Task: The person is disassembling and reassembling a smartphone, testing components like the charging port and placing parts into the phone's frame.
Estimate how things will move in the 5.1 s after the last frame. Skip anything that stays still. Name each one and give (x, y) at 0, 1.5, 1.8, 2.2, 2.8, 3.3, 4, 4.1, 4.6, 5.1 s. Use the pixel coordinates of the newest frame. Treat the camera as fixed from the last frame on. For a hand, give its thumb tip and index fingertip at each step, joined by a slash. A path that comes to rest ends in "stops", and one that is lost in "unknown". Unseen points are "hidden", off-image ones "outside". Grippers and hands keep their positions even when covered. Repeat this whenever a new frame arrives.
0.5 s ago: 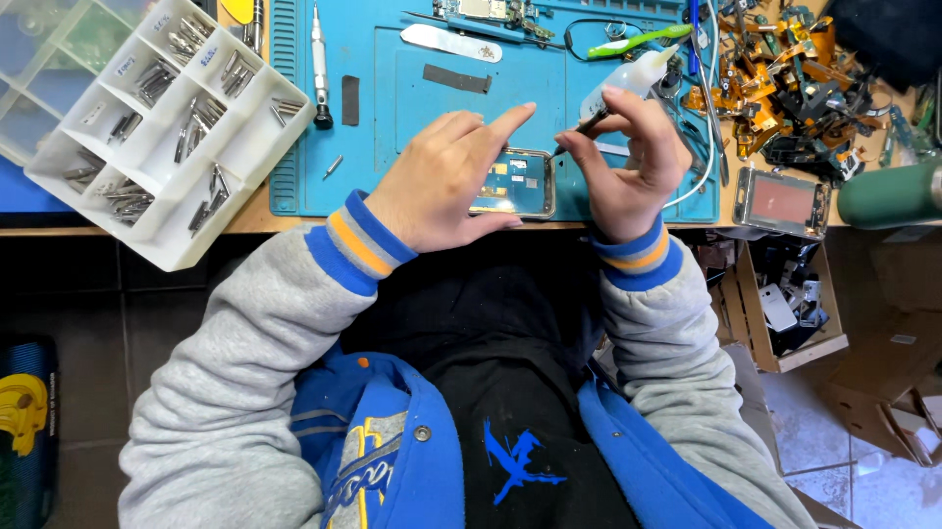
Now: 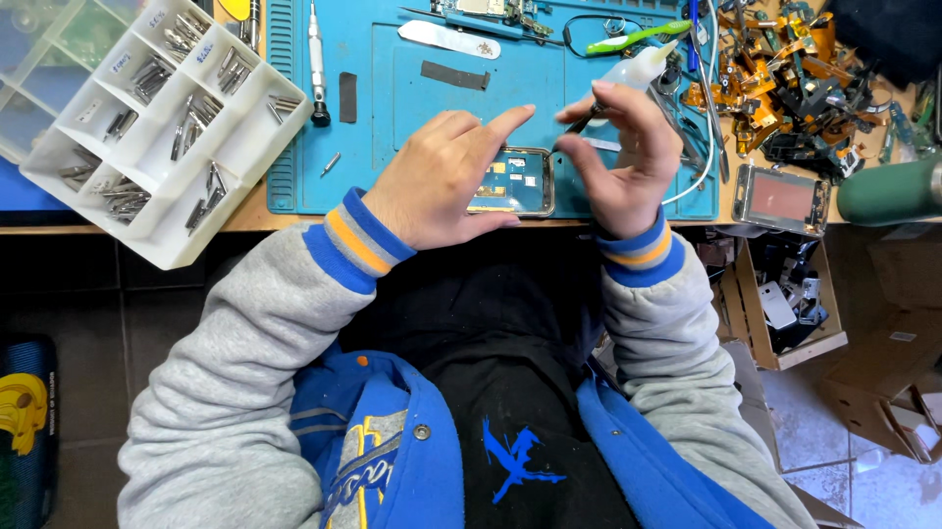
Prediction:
left hand: (518, 226)/(527, 111) (518, 222)/(526, 116) (519, 220)/(526, 114) (517, 221)/(527, 117) (515, 218)/(526, 119) (513, 220)/(527, 119) (522, 221)/(527, 131) (532, 222)/(527, 132) (541, 161)/(541, 145) (539, 161)/(534, 151)
right hand: (566, 128)/(601, 86) (571, 131)/(602, 81) (575, 128)/(603, 81) (574, 133)/(595, 89) (585, 123)/(610, 81) (587, 128)/(607, 92) (586, 130)/(605, 99) (577, 130)/(608, 102) (585, 124)/(615, 92) (593, 125)/(627, 81)

